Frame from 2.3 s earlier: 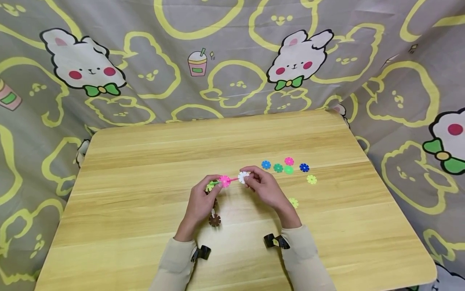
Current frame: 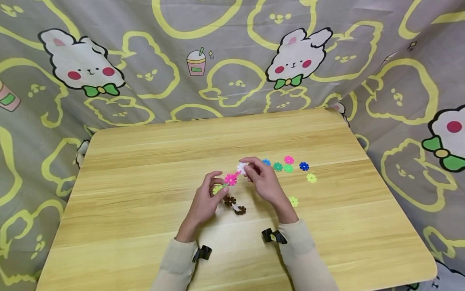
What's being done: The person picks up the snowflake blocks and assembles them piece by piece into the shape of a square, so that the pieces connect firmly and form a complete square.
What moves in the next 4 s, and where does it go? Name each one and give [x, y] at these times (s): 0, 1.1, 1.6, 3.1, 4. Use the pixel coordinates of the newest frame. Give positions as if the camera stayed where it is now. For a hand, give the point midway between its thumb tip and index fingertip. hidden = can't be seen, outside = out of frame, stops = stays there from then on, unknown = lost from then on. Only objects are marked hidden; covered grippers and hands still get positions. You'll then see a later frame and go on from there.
multicolored snowflake block chain: [224, 188] [219, 203] stops
yellow snowflake block: [294, 201] [294, 201] [294, 201] [293, 199] [290, 189]
left hand: [225, 180] [218, 179] [213, 178] stops
right hand: [243, 165] [235, 172] [267, 176] [288, 200] [288, 194]

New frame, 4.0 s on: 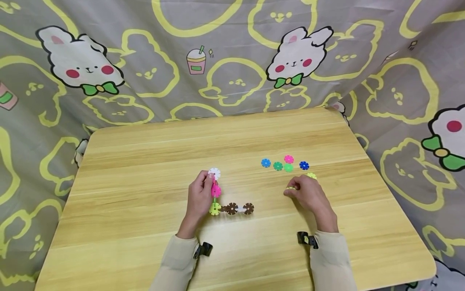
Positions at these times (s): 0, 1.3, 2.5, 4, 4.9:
yellow snowflake block: [291, 188] [242, 172] [227, 175] stops
right hand: [288, 193] [245, 175] [229, 179] [228, 180] [267, 171]

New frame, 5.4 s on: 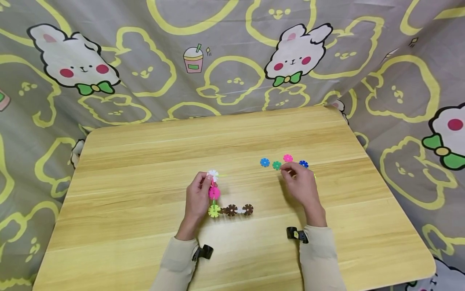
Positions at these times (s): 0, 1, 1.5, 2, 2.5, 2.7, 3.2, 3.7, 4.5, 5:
yellow snowflake block: [310, 177] [309, 177] [309, 177] [310, 176] [304, 171] [291, 169] [274, 167] [246, 171] [233, 175] [232, 175]
right hand: [283, 171] [308, 176] [312, 177] [311, 178] [302, 170] [291, 167] [273, 165] [246, 170] [232, 174] [232, 174]

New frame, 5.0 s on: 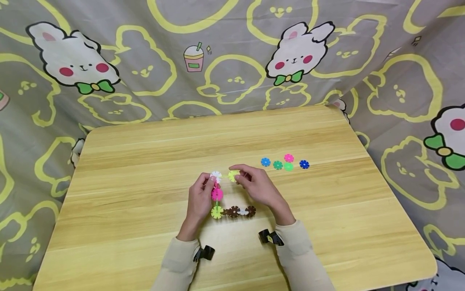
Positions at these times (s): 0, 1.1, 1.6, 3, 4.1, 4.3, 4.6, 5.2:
yellow snowflake block: [225, 176] [226, 178] [225, 178] [216, 179] stops
yellow snowflake block: [233, 175] [234, 177] [233, 178] [225, 177] stops
right hand: [232, 174] [234, 176] [232, 177] [235, 173] [291, 165] [291, 165] [290, 165] [287, 166]

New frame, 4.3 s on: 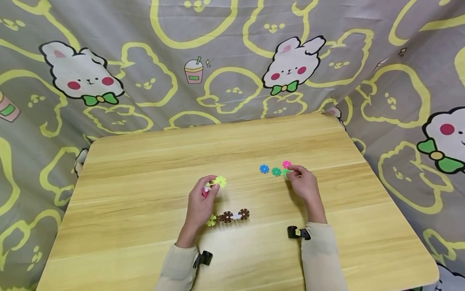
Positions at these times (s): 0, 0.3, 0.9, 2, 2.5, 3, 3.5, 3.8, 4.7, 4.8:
light green snowflake block: [286, 173] [286, 172] [286, 173] [290, 175] [276, 173] [262, 172] [248, 174] [241, 177] [232, 181] [232, 182]
right hand: [289, 171] [288, 171] [285, 172] [288, 176] [277, 173] [263, 174] [249, 178] [242, 180] [233, 186] [233, 186]

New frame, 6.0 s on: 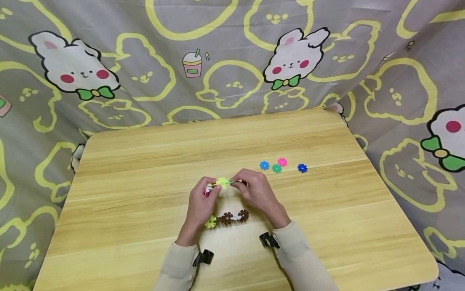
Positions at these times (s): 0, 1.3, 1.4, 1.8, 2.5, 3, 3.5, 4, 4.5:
dark blue snowflake block: [302, 168] [302, 168] [302, 168] [302, 168] [301, 167] [303, 168] [302, 168] [302, 171] [292, 164]
right hand: [232, 185] [256, 172] [260, 171] [277, 167] [298, 167] [302, 166] [304, 167] [303, 170] [290, 165]

